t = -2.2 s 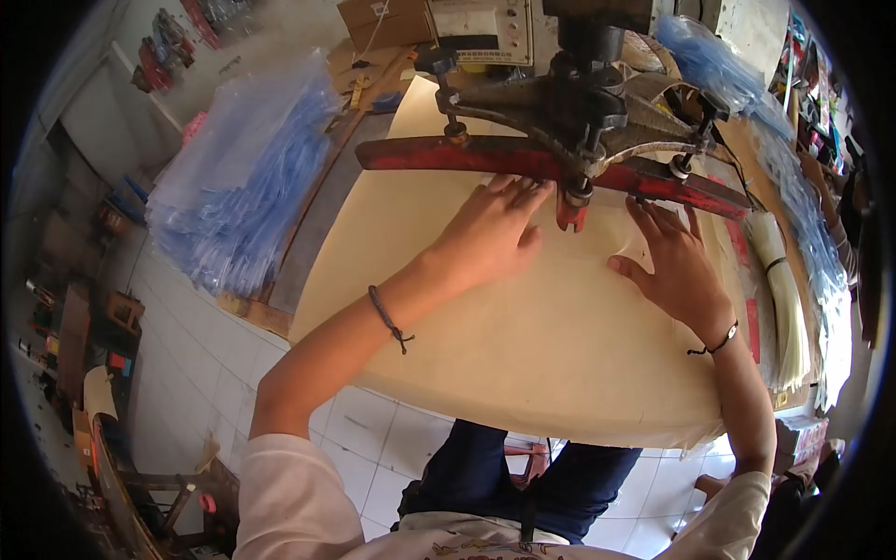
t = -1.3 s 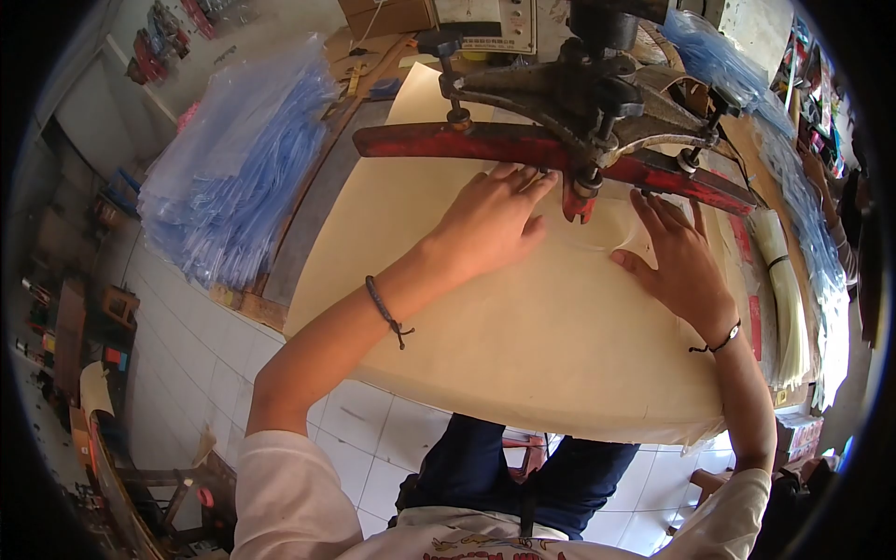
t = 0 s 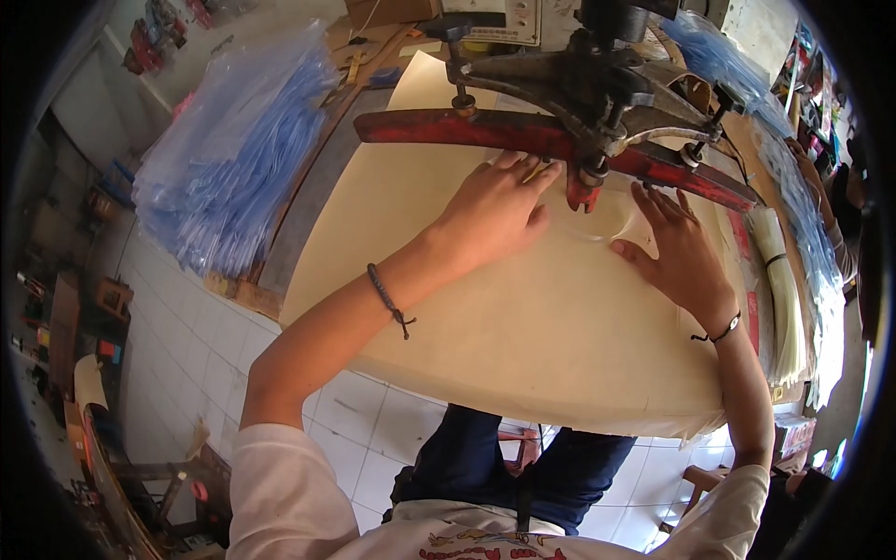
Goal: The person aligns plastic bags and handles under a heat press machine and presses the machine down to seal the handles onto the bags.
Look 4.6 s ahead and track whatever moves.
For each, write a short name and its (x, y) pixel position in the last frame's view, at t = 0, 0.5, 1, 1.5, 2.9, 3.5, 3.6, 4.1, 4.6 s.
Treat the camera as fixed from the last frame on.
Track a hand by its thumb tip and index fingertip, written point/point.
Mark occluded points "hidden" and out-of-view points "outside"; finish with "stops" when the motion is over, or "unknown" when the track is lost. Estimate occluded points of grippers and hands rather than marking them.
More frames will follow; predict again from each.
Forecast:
left hand: (536, 209)/(544, 165) (536, 209)/(545, 166) (539, 212)/(550, 175) (543, 210)/(550, 185) (538, 210)/(531, 176) (533, 211)/(531, 169) (536, 203)/(531, 173) (532, 205)/(532, 168) (527, 204)/(517, 158)
right hand: (618, 245)/(642, 185) (615, 243)/(635, 197) (619, 248)/(643, 197) (622, 250)/(642, 198) (624, 253)/(644, 195) (619, 262)/(651, 208) (620, 267)/(653, 216) (621, 266)/(648, 207) (617, 262)/(640, 195)

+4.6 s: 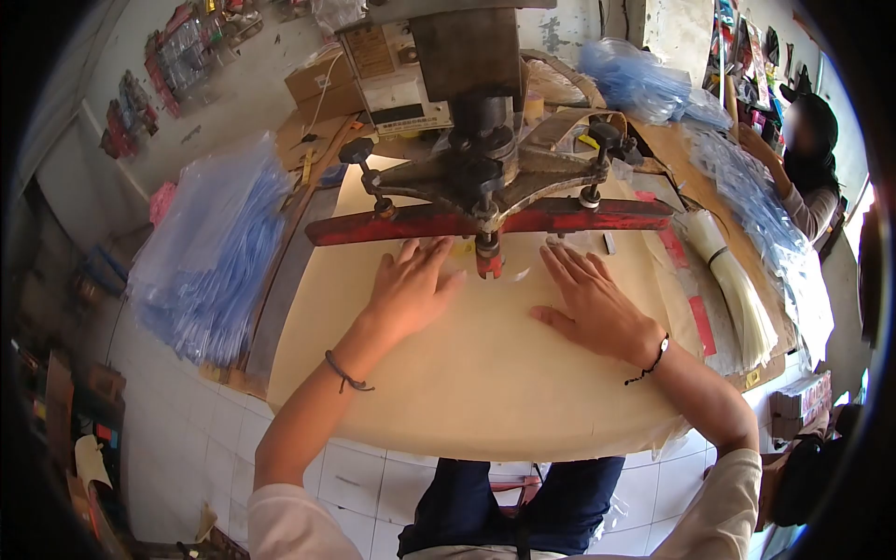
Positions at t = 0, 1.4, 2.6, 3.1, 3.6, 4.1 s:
clear plastic bag with handle: (507, 249) (457, 274) (445, 273) (414, 269) (396, 272) (404, 276)
left hand: (455, 278)/(443, 239) (419, 325)/(413, 294) (435, 330)/(406, 283) (429, 339)/(400, 302) (426, 346)/(407, 323) (428, 348)/(407, 324)
right hand: (536, 311)/(551, 247) (537, 330)/(527, 264) (537, 325)/(536, 264) (536, 322)/(535, 263) (518, 305)/(512, 255) (514, 300)/(511, 255)

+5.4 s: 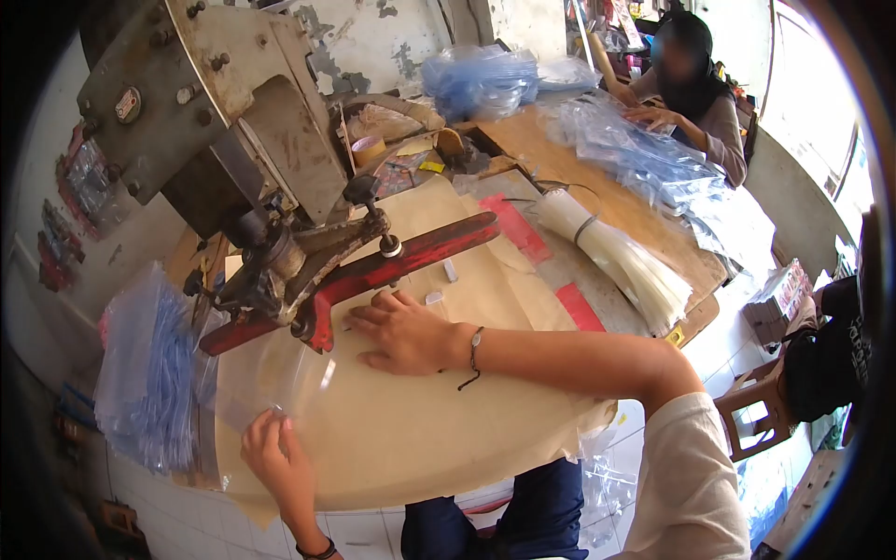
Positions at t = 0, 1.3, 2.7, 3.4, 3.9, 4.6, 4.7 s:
clear plastic bag with handle: (266, 381) (321, 456) (385, 463) (387, 457) (388, 451) (399, 458) (405, 465)
left hand: (285, 426)/(282, 422) outside (271, 435)/(260, 408) (274, 420)/(273, 404) (274, 421)/(273, 408) (291, 433)/(288, 437) (304, 435)/(305, 438)
right hand: (367, 360)/(351, 320) (367, 360)/(349, 317) (445, 402)/(398, 354) (413, 359)/(418, 349) (399, 333)/(391, 320) (419, 368)/(417, 356) (420, 377)/(426, 371)

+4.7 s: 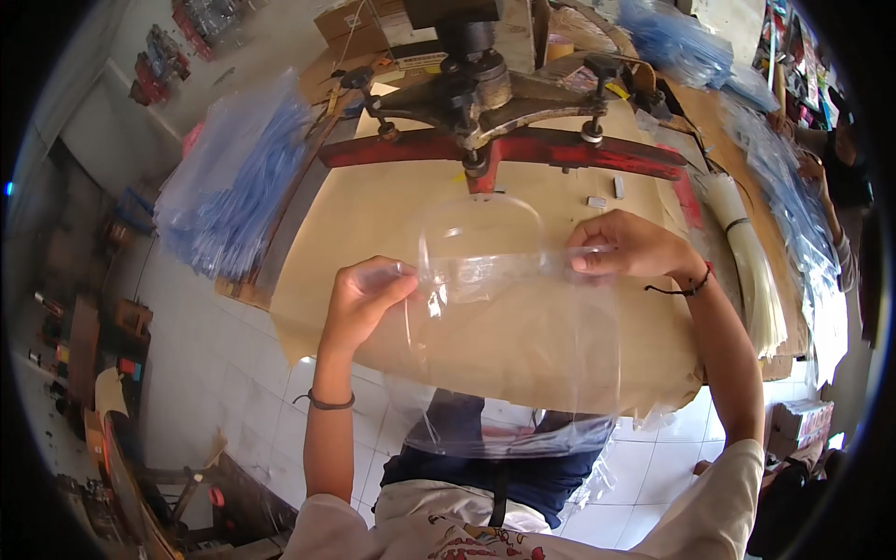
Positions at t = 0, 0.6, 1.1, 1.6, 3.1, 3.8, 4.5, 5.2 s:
clear plastic bag with handle: (507, 353) (512, 364) (519, 369) (536, 360) (637, 477) hidden hidden hidden
left hand: (413, 279)/(409, 282) (417, 282)/(414, 293) (443, 303)/(438, 300) (473, 287)/(462, 289) (510, 306)/(542, 300) (522, 292)/(544, 277) (527, 296)/(545, 291) (457, 223)/(452, 201)
right hand: (571, 270)/(570, 267) (582, 279)/(581, 281) (578, 286)/(585, 286) (583, 273)/(586, 275) (713, 529)/(715, 493) (674, 461)/(682, 452) outside/(500, 556) (467, 257)/(467, 251)

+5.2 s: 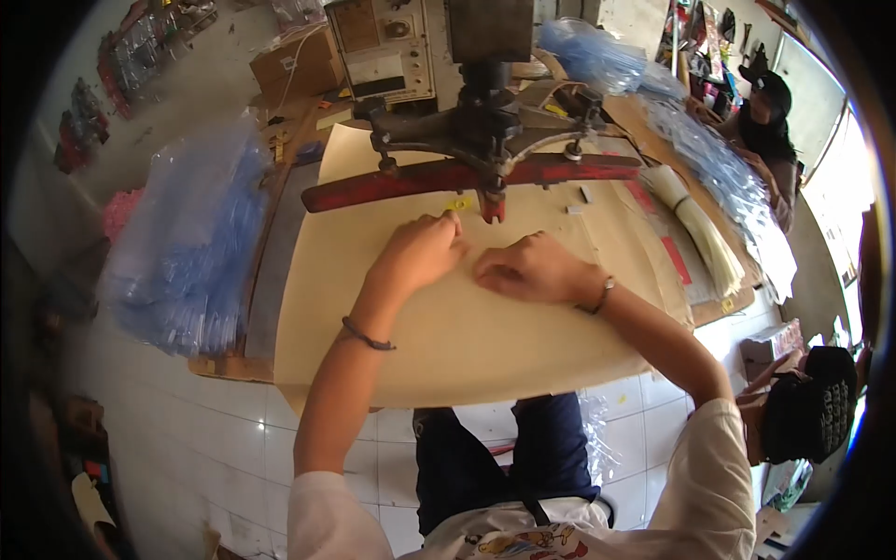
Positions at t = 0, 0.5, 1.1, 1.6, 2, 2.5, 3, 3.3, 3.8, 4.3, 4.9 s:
clear plastic bag: hidden hidden hidden hidden hidden hidden hidden (202, 207) (202, 207) (197, 201) (198, 183)
left hand: (465, 249)/(453, 230) (469, 241)/(452, 198) (471, 239)/(449, 216) (469, 235)/(447, 218) (480, 302)/(466, 281) (494, 288)/(485, 288) (500, 281)/(485, 293) (501, 279)/(485, 291) (487, 273)/(479, 283) (214, 200)/(186, 179) (123, 196)/(144, 198)
right hand: (493, 276)/(489, 271) (501, 290)/(495, 283) (532, 241)/(541, 205) (540, 238)/(545, 208) (654, 160)/(647, 157) (645, 191)/(654, 170) (639, 177)/(653, 167) (644, 169)/(652, 169) (677, 204)/(676, 196) (658, 287)/(660, 278) (658, 287)/(659, 282)

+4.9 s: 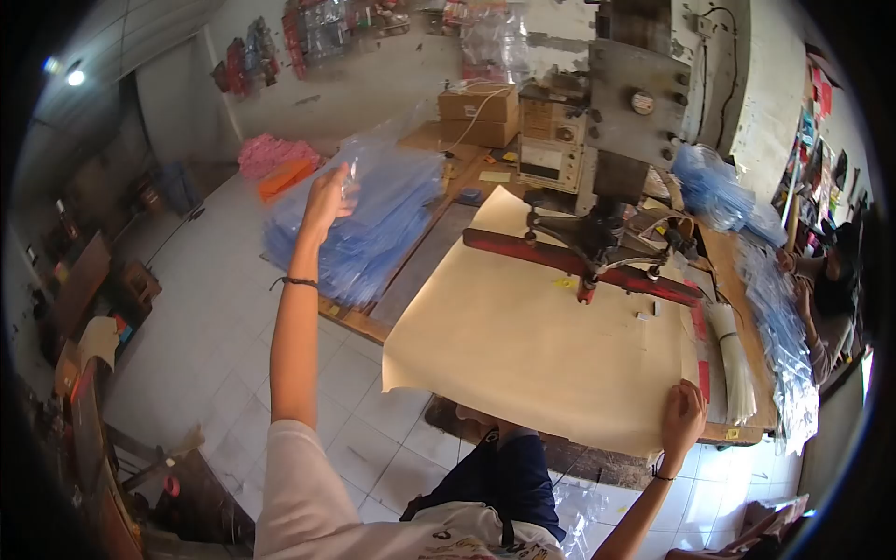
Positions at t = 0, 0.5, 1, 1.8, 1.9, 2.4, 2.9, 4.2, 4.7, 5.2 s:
clear plastic bag: (371, 175) (346, 157) (558, 347) (568, 381) (566, 381) (564, 380) (565, 381) (544, 408) (533, 406) (526, 416)
left hand: (342, 166)/(350, 174) (297, 147)/(315, 135) (565, 478)/(598, 440) (506, 474)/(515, 436) (504, 462)/(511, 428) (490, 438)/(491, 406) (485, 436)/(484, 407) (478, 451)/(483, 446) (476, 442)/(488, 441) (482, 450)/(486, 446)
right hand: (678, 391)/(681, 389) (687, 391)/(688, 386) (624, 445)/(607, 396) (638, 464)/(641, 446) (625, 465)/(641, 436) (596, 485)/(621, 456) (580, 489)/(617, 456) (572, 487)/(573, 478) (570, 488)/(572, 484) (570, 495)/(566, 495)

